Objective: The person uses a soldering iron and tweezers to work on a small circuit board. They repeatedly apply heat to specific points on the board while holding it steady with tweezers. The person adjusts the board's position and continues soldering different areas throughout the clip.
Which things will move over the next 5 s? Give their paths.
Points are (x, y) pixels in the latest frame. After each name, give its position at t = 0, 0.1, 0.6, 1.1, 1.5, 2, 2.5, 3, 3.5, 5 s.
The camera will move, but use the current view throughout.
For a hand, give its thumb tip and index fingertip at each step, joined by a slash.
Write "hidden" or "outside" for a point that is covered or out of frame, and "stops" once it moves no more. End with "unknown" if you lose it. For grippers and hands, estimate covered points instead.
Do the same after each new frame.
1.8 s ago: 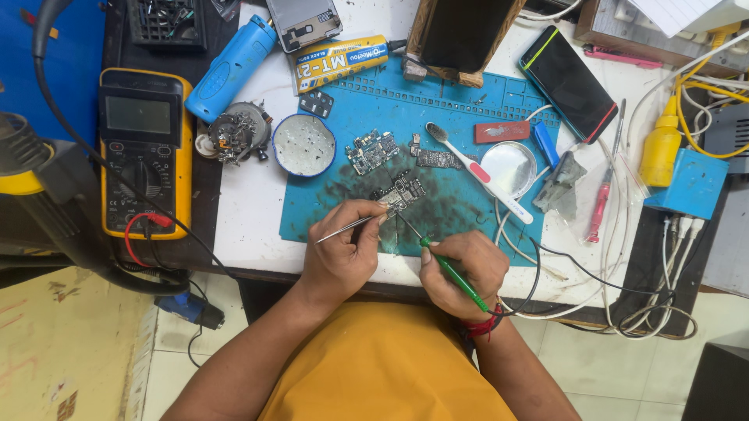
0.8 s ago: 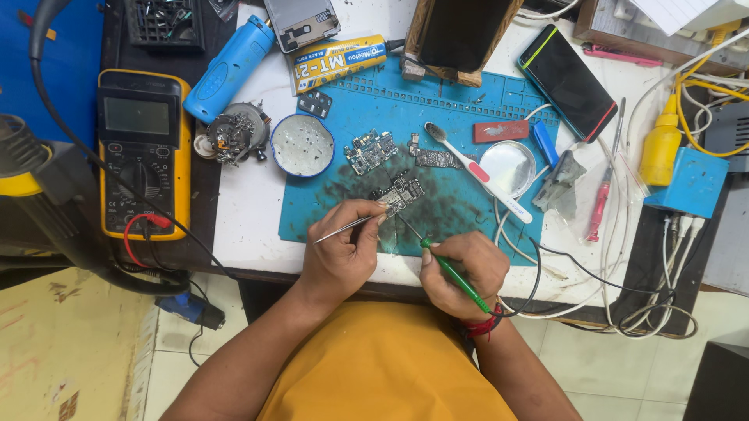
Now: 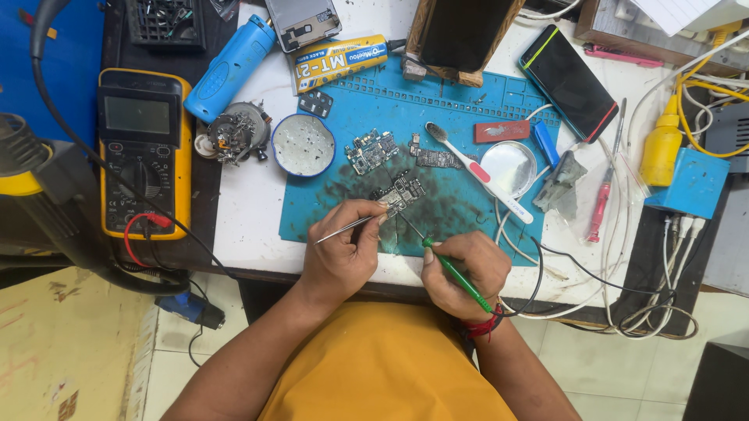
green soldering iron: (455, 274) (455, 275) (457, 273) (458, 273) (459, 273) (462, 272) (462, 272) (462, 271) (474, 247) (471, 252)
metal tweezers: (351, 226) (351, 226) (351, 226) (352, 226) (351, 226) (351, 226) (351, 226) (352, 225) (340, 213) (250, 169)
left hand: (380, 217)/(378, 209) (380, 217)/(378, 209) (379, 217)/(378, 209) (379, 217)/(378, 209) (379, 216)/(378, 209) (380, 216)/(378, 208) (380, 217)/(378, 209) (380, 215)/(378, 208) (376, 205)/(373, 193) (300, 151)/(292, 142)
right hand: (430, 251)/(439, 248) (430, 251)/(440, 248) (431, 249)/(442, 248) (433, 248)/(444, 246) (435, 248)/(444, 247) (438, 247)/(447, 246) (437, 247)/(446, 246) (438, 246)/(447, 245) (451, 225)/(459, 223) (448, 233)/(455, 230)

